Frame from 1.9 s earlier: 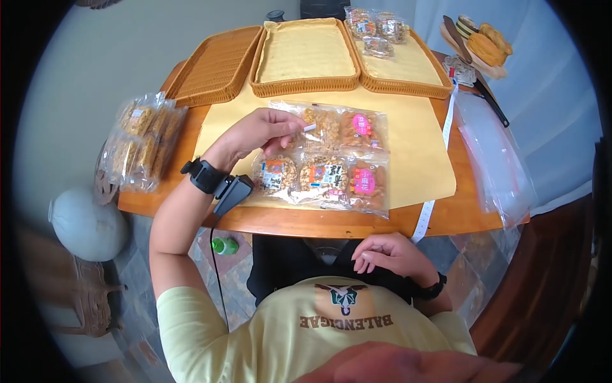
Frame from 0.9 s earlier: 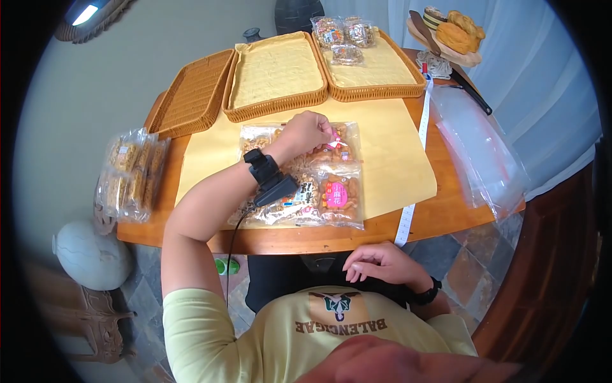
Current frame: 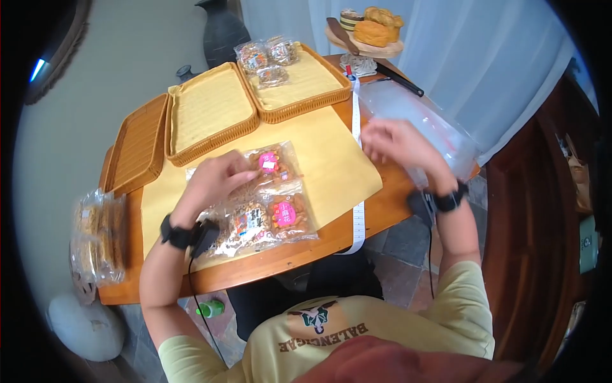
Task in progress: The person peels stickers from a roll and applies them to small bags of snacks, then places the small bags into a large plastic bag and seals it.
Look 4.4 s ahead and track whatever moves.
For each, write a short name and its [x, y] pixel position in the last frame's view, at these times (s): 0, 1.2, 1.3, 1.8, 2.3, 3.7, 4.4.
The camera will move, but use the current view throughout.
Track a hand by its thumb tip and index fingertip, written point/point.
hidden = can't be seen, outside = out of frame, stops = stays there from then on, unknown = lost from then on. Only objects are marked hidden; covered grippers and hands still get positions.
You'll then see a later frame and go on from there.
red and grey stamp: [349, 71] [367, 67] [372, 69] [251, 163] [229, 181] [260, 159] [256, 163]
small grey stamp cap: hidden hidden hidden [248, 177] [218, 188] hidden hidden
left hand: [254, 177]/[240, 174] [197, 192]/[200, 191] [196, 192]/[199, 191] [228, 194]/[219, 174] [214, 190]/[212, 189] [224, 184]/[221, 189] [225, 182]/[222, 187]
right hand: [367, 142]/[363, 143] [358, 70]/[365, 70] [364, 70]/[368, 72] [250, 162]/[250, 160] [229, 187]/[230, 177] [257, 160]/[265, 155] [256, 168]/[262, 160]

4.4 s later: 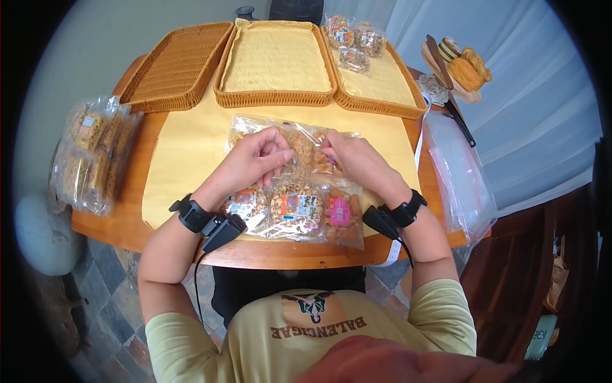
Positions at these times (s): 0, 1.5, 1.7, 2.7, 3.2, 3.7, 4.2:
red and grey stamp: [330, 146] [326, 148] [326, 149] [345, 141] [438, 113] [406, 146] [402, 123]
small grey stamp cap: hidden [292, 149] [292, 149] [313, 155] [381, 188] [391, 160] [398, 138]
left hand: [292, 153]/[284, 156] [296, 157]/[292, 138] [297, 158]/[291, 141] [298, 165]/[288, 124] [281, 140]/[283, 134] [287, 153]/[289, 156] [288, 158]/[289, 160]
right hand: [325, 150]/[333, 144] [321, 145]/[311, 143] [318, 149]/[311, 143] [339, 145]/[333, 145] [435, 110]/[432, 114] [402, 143]/[399, 146] [394, 122]/[398, 127]

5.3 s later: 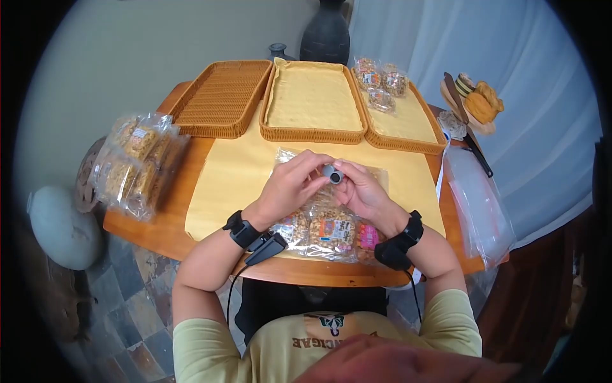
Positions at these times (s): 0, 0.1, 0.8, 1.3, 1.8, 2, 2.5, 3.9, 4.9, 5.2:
red and grey stamp: [335, 169] [333, 169] [350, 160] [348, 164] [347, 166] [346, 168] [347, 168] [345, 169] [347, 170] [341, 172]
small grey stamp cap: [336, 177] [334, 176] [325, 159] [325, 159] [325, 162] [324, 165] [325, 164] [325, 168] [325, 169] [332, 174]
left hand: [325, 180]/[330, 158] [323, 178]/[329, 159] [324, 167]/[319, 155] [323, 168]/[319, 155] [325, 170]/[321, 158] [323, 174]/[320, 164] [324, 176]/[322, 162] [326, 176]/[323, 164] [328, 178]/[324, 167] [327, 181]/[327, 170]
right hand: [337, 158]/[331, 169] [338, 159]/[331, 169] [343, 158]/[337, 156] [338, 164]/[335, 158] [336, 167]/[334, 163] [335, 170]/[335, 163] [335, 168]/[334, 164] [338, 167]/[336, 165] [338, 165]/[336, 168] [343, 162]/[336, 172]

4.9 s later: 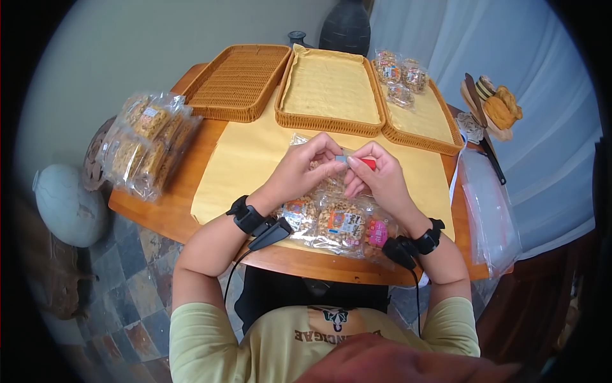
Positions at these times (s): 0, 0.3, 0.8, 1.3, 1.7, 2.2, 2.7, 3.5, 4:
red and grey stamp: [363, 163] [356, 164] [365, 162] [363, 162] [426, 154] [480, 136] [466, 135] [474, 145] [474, 145]
small grey stamp cap: [340, 160] [347, 165] [343, 163] [342, 165] [401, 165] [470, 139] [459, 133] hidden hidden
large clear bag of snack packets with pink labels: [338, 199] [338, 199] [338, 199] [338, 199] [338, 199] [338, 199] [338, 199] [335, 197] [325, 206]
left hand: [343, 169]/[339, 158] [341, 173]/[342, 161] [341, 172]/[339, 157] [343, 180]/[351, 149] [336, 168]/[340, 140] [326, 152]/[326, 154] [320, 146]/[318, 148] [277, 176]/[270, 183] [288, 182]/[283, 189]
right hand: [354, 157]/[352, 160] [359, 155]/[351, 164] [357, 153]/[351, 163] [356, 153]/[349, 163] [413, 153]/[412, 158] [474, 136]/[475, 138] [461, 138]/[465, 136] [401, 189]/[395, 195] [384, 201]/[373, 195]

